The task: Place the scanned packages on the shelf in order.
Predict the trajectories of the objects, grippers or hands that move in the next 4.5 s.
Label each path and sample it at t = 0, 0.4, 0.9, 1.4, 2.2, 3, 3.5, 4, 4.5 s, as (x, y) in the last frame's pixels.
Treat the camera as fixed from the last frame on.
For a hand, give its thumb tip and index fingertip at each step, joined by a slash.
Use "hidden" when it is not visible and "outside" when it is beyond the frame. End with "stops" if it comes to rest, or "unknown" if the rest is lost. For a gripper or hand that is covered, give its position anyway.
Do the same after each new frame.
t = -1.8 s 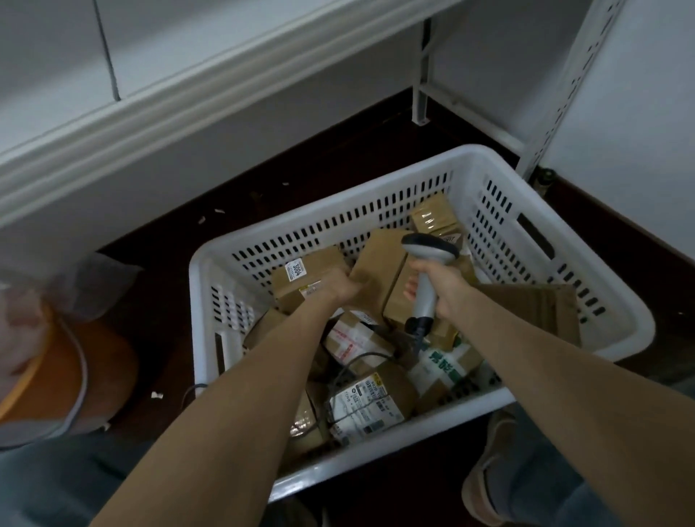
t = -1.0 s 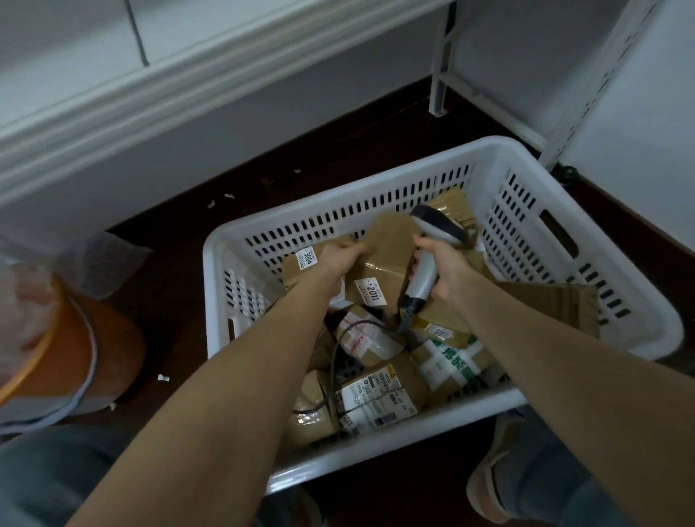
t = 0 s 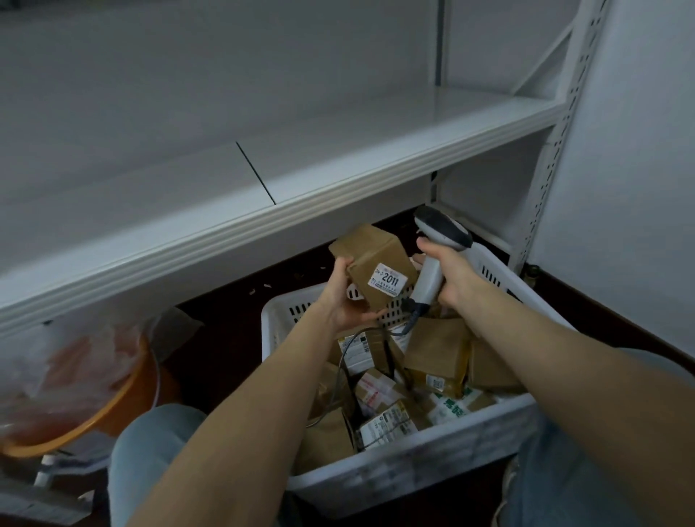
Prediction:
grey and black handheld barcode scanner: (435, 252) (421, 247) (407, 251) (413, 272) (388, 303) stops
brown cardboard box labelled 2011: (375, 264) (377, 269) (375, 284) (366, 284) (354, 279) stops
left hand: (361, 259)/(375, 273) (353, 271)/(367, 274) (370, 247)/(367, 283) (352, 257)/(363, 284) (349, 257)/(346, 283) (353, 252)/(346, 279) stops
right hand: (410, 241)/(409, 248) (394, 245)/(398, 246) (383, 250)/(388, 248) (390, 277)/(392, 277) (378, 323)/(385, 330) stops

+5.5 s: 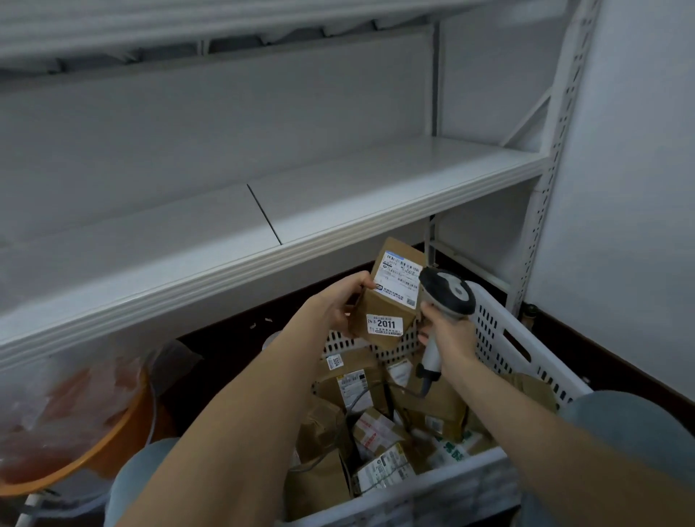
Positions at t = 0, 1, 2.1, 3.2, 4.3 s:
grey and black handheld barcode scanner: (443, 310) (496, 46) outside outside (482, 264)
brown cardboard box labelled 2011: (391, 293) (418, 4) outside outside hidden
left hand: (378, 289)/(378, 295) (403, 9)/outside outside outside (424, 248)/(428, 241)
right hand: (419, 304)/(431, 303) (458, 40)/(466, 48) outside outside (460, 251)/(462, 264)

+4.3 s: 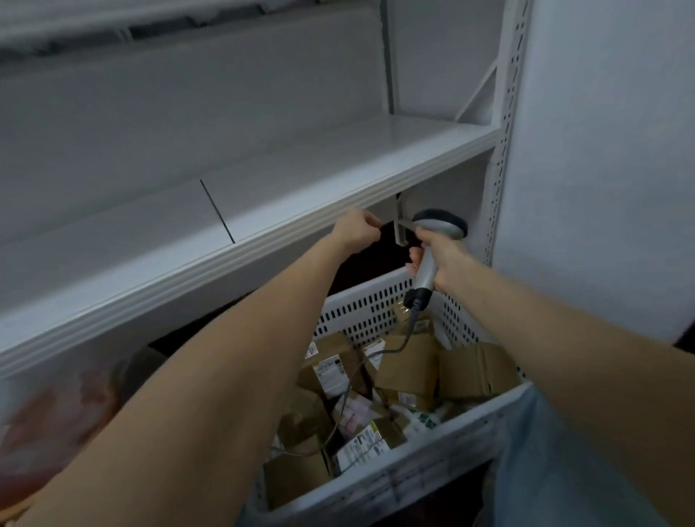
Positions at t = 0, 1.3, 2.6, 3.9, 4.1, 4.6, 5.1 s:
grey and black handheld barcode scanner: (433, 246) (426, 359) (397, 291) (384, 275) (384, 299) (371, 325) (361, 323)
yellow-taped cardboard box labelled 3003: (407, 369) (392, 357) (334, 316) (332, 319) (325, 323) (315, 316) (311, 314)
left hand: (375, 235)/(381, 226) (388, 354)/(377, 357) (322, 310)/(329, 319) (330, 295)/(344, 328) (316, 298)/(339, 330) (299, 294)/(336, 318) (296, 294)/(336, 315)
right hand: (412, 235)/(414, 247) (406, 348)/(413, 360) (371, 285)/(376, 292) (355, 280)/(371, 278) (364, 311)/(366, 310) (356, 338)/(360, 347) (347, 344)/(352, 349)

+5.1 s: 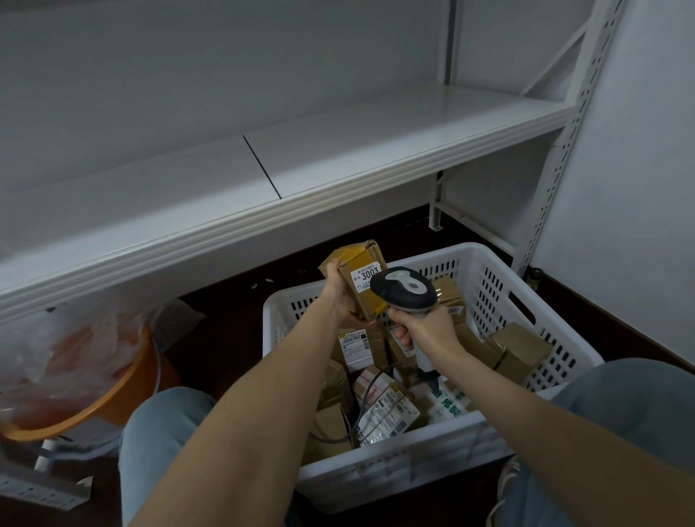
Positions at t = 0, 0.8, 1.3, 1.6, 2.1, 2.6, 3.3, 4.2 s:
grey and black handheld barcode scanner: (407, 296) (399, 294) (395, 295) (396, 294) (455, 245) (507, 149) outside outside
yellow-taped cardboard box labelled 3003: (358, 278) (356, 276) (356, 275) (356, 273) (396, 255) (433, 141) outside outside
left hand: (339, 258)/(377, 285) (340, 255)/(375, 282) (342, 254)/(374, 285) (343, 251)/(374, 285) (390, 229)/(386, 267) (443, 122)/(408, 169) outside outside
right hand: (389, 314)/(394, 321) (381, 313)/(387, 319) (378, 314)/(384, 323) (377, 311)/(384, 317) (426, 244)/(438, 247) (469, 130)/(492, 144) outside outside

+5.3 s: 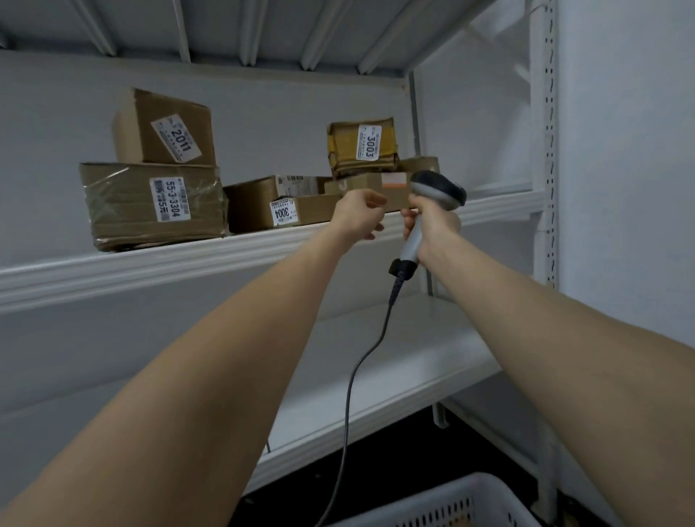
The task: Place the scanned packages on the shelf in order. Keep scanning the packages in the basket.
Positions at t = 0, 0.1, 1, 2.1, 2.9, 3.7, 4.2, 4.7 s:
grey and black handheld barcode scanner: (428, 209) (431, 224) (492, 497) outside outside outside outside outside
left hand: (376, 211)/(383, 201) (380, 230)/(385, 220) (428, 491)/(432, 472) outside outside outside outside outside
right hand: (406, 202)/(405, 212) (408, 217)/(407, 226) (460, 474)/(466, 494) outside outside outside outside outside

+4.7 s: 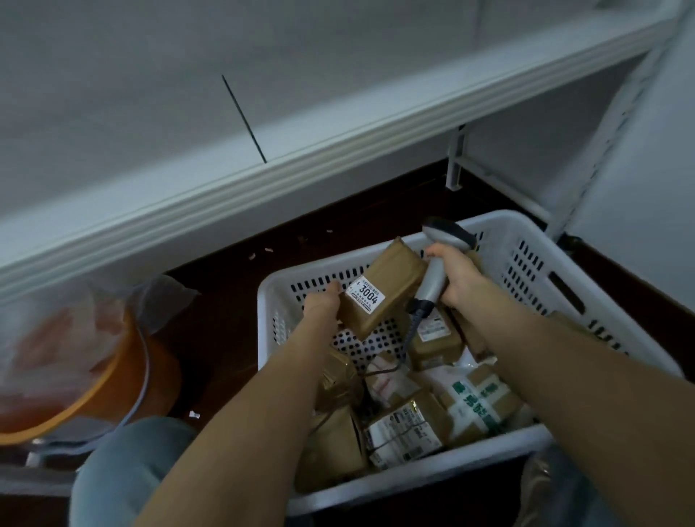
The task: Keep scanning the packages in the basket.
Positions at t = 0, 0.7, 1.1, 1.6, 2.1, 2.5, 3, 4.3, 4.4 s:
grey and black handheld barcode scanner: (441, 255) (478, 193) (478, 207) (436, 264) (428, 281) stops
long brown cardboard box labelled 3004: (380, 288) (410, 255) (410, 262) (383, 246) (374, 241) (367, 237) stops
left hand: (341, 280)/(340, 298) (383, 270)/(394, 293) (382, 279)/(417, 304) (363, 270)/(397, 285) (356, 265)/(382, 280) (353, 258)/(377, 281) (355, 259)/(385, 278) (354, 259)/(389, 272) (354, 258)/(388, 273)
right hand: (420, 252)/(422, 260) (447, 190)/(448, 193) (447, 209)/(451, 205) (411, 261)/(411, 272) (403, 275)/(404, 290) (399, 280)/(400, 304) (399, 282)/(400, 308) (402, 277)/(403, 299) (403, 278)/(403, 302)

